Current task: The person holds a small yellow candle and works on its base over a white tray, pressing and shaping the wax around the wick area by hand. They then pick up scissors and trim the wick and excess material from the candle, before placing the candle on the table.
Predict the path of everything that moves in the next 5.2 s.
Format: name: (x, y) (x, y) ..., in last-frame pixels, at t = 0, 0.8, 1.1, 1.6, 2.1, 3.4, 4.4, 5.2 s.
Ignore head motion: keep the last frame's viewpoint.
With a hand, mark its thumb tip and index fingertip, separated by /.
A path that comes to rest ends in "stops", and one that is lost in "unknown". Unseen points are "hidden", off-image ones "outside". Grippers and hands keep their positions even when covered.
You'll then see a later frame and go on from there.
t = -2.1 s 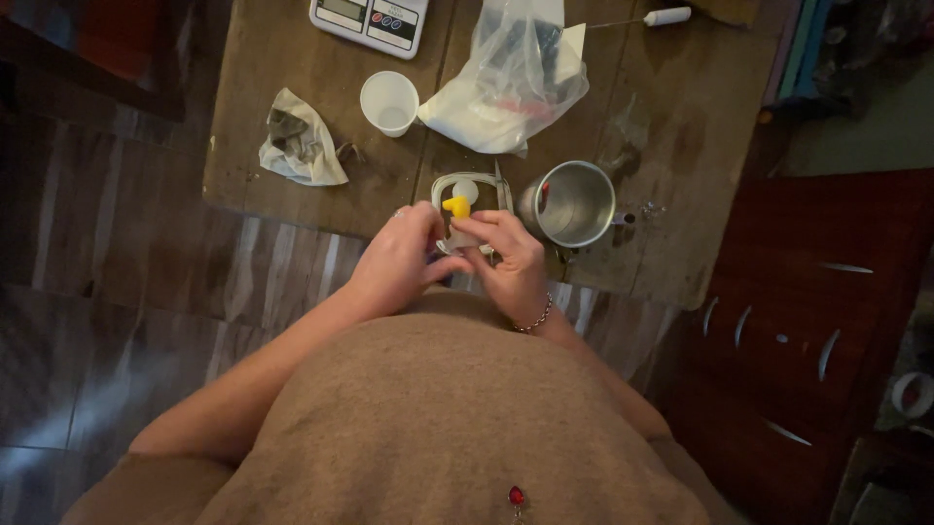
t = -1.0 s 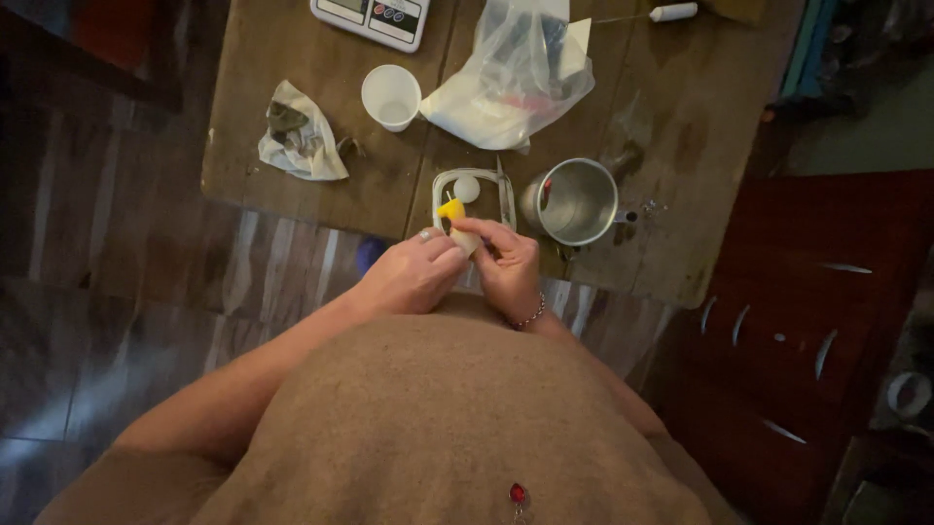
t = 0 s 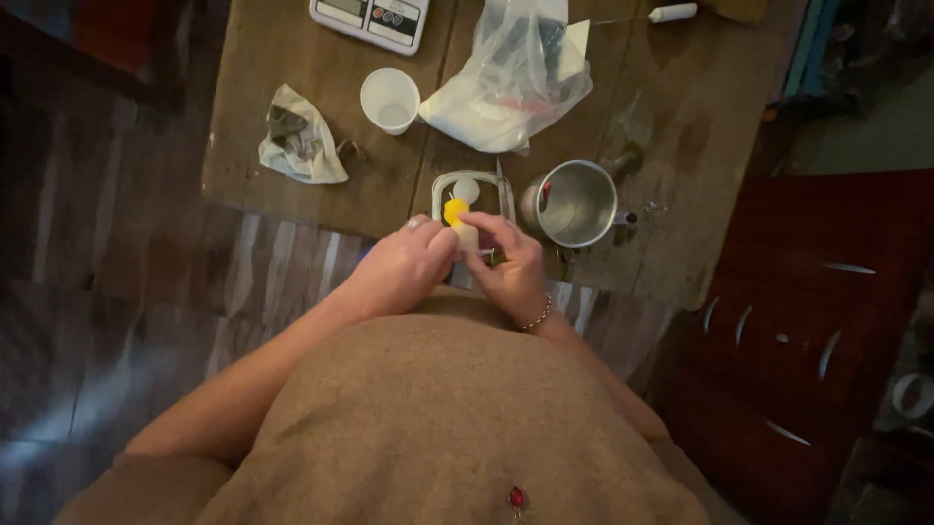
small yellow bear-shaped candle: (457, 214) (456, 212) (454, 211) (450, 209) (445, 211) (412, 190) (391, 201) (429, 202)
small white silicone mold: (466, 238) (468, 237) (466, 240) (464, 242) (456, 244) (464, 238) (488, 208) (468, 210)
left hand: (449, 263)/(442, 252) (455, 263)/(448, 257) (456, 265)/(449, 262) (446, 217)/(461, 194) (440, 207)/(452, 192) (406, 186)/(405, 167) (389, 202)/(391, 191) (420, 202)/(428, 204)
right hand: (462, 248)/(471, 218) (468, 243)/(463, 217) (469, 241)/(460, 218) (466, 239)/(460, 222) (471, 239)/(465, 224) (484, 244)/(472, 241) (490, 219)/(497, 214) (541, 251)/(546, 244)

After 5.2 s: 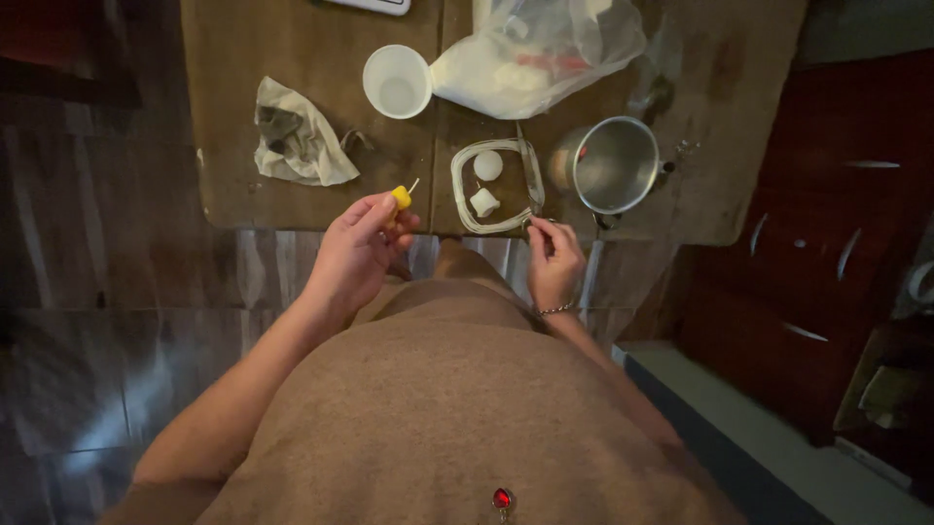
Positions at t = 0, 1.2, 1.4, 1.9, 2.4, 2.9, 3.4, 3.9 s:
small yellow bear-shaped candle: (398, 200) (427, 218) (422, 216) (389, 183) (385, 183) (387, 182) stops
metal scissors: (531, 185) (532, 231) (535, 244) (480, 236) (461, 240) stops
left hand: (387, 202)/(399, 201) (414, 209)/(440, 211) (417, 217)/(438, 209) (384, 190)/(396, 174) (374, 189)/(396, 170) (378, 188)/(398, 171) (384, 187)/(405, 168) (388, 189)/(403, 170)
right hand: (531, 229)/(535, 220) (536, 258)/(541, 239) (536, 274)/(539, 256) (492, 289)/(505, 270) (475, 280)/(481, 259) (474, 282)/(475, 257) (472, 283)/(478, 267) (457, 286)/(465, 256)

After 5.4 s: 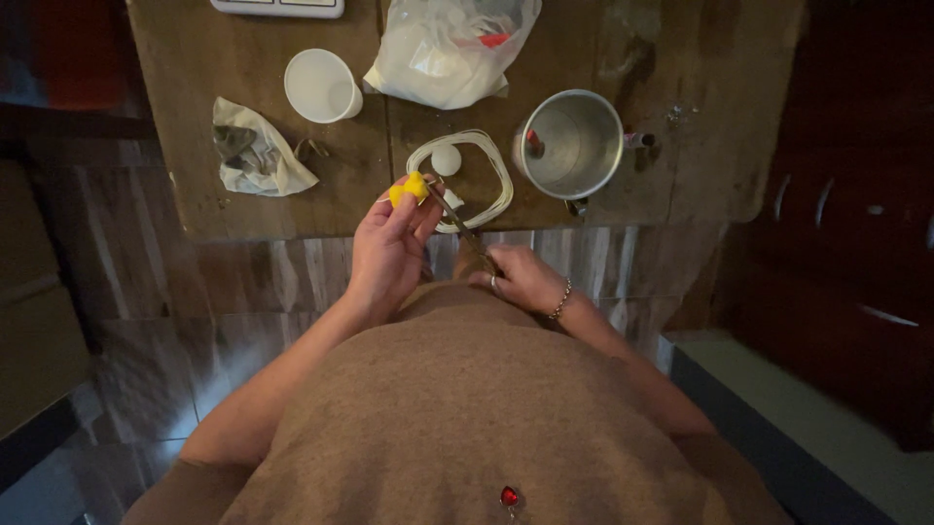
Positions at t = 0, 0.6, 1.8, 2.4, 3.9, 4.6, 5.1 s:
small yellow bear-shaped candle: (409, 190) (409, 192) (406, 191) (431, 236) (441, 241) (431, 237) (430, 235)
metal scissors: (467, 233) (467, 237) (498, 250) (506, 215) (474, 173) (509, 206) (499, 240)
left hand: (405, 197)/(416, 175) (406, 195)/(419, 177) (401, 195)/(412, 178) (426, 238)/(438, 219) (441, 244)/(446, 228) (428, 234)/(444, 220) (425, 232)/(444, 212)
right hand: (470, 280)/(486, 271) (469, 283)/(479, 270) (487, 267)/(493, 266) (469, 231)/(462, 217) (454, 213)/(454, 206) (485, 219)/(484, 216) (511, 298)/(535, 274)

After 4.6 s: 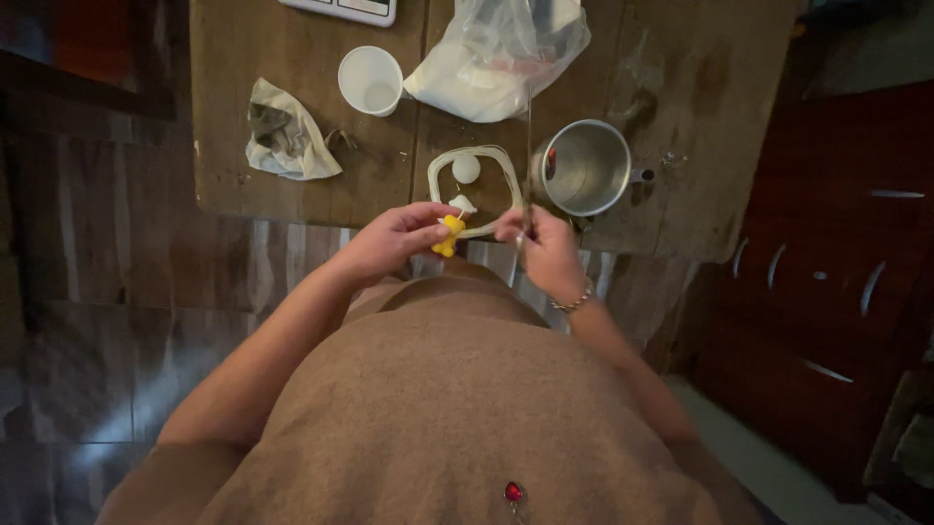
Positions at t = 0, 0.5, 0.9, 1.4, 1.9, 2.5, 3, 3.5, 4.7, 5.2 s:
metal scissors: (525, 216) (515, 247) (512, 245) (511, 243) (512, 246) (509, 246) (510, 248) (515, 227) (504, 199) (497, 190)
left hand: (446, 231)/(461, 221) (444, 229)/(463, 213) (448, 228)/(464, 214) (451, 224)/(468, 211) (453, 228)/(468, 216) (453, 228)/(470, 215) (451, 227)/(469, 216) (446, 224)/(464, 212) (420, 228)/(438, 225) (435, 232)/(454, 232)
right hand: (502, 225)/(500, 222) (516, 305)/(540, 285) (507, 298)/(532, 282) (507, 294)/(533, 282) (510, 297)/(532, 287) (507, 295)/(526, 292) (510, 299)/(528, 288) (500, 273)/(517, 274) (518, 229)/(533, 216) (504, 228)/(502, 216)

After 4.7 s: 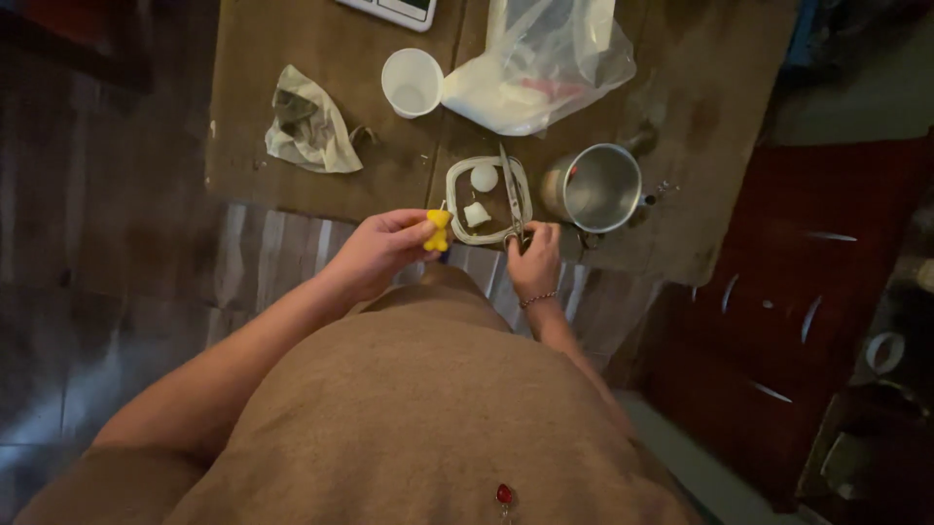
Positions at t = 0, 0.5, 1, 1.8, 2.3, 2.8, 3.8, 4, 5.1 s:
small yellow bear-shaped candle: (438, 230) (453, 238) (461, 251) (464, 253) (461, 251) (459, 251) (214, 204) (151, 169) outside
left hand: (428, 221)/(445, 220) (443, 226)/(460, 229) (456, 240)/(470, 246) (460, 244)/(474, 248) (457, 243)/(471, 247) (452, 242)/(466, 247) (194, 209)/(215, 179) (130, 172)/(156, 147) outside
right hand: (515, 235)/(531, 225) (508, 230)/(507, 219) (485, 231)/(475, 227) (485, 232)/(482, 226) (489, 226)/(480, 221) (481, 229)/(476, 227) (332, 240)/(317, 222) (321, 215)/(312, 195) outside

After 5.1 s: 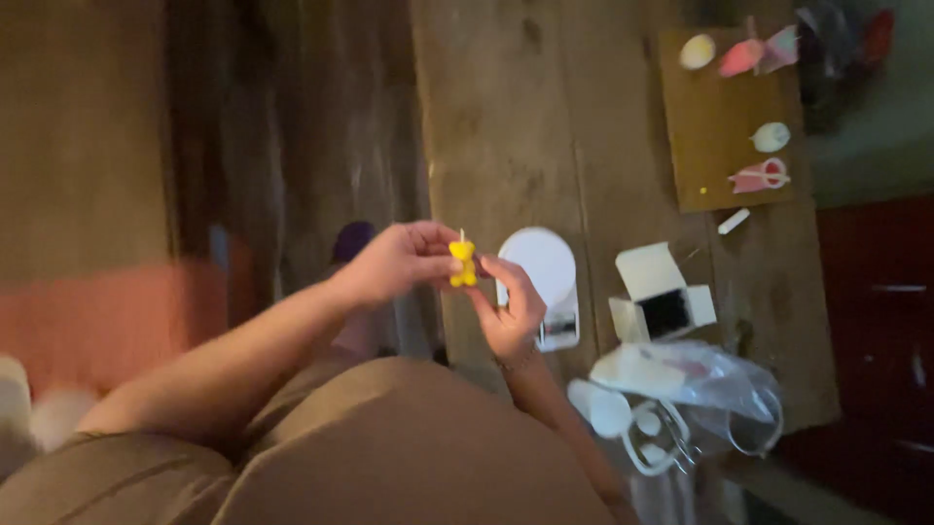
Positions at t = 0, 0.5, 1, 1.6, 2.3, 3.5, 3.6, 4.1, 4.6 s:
small yellow bear-shaped candle: (463, 264) (481, 268) (416, 187) outside outside outside outside outside outside
left hand: (455, 262)/(466, 251) (475, 271)/(485, 249) (412, 198)/(420, 164) outside outside (381, 9)/outside (382, 12)/outside (385, 10)/outside outside
right hand: (462, 285)/(488, 262) (483, 287)/(508, 282) (498, 300)/(502, 290) (521, 325)/(527, 309) (532, 339)/(536, 325) (525, 351)/(529, 338) (525, 351)/(529, 338) (519, 361)/(525, 349) (517, 378)/(523, 368)

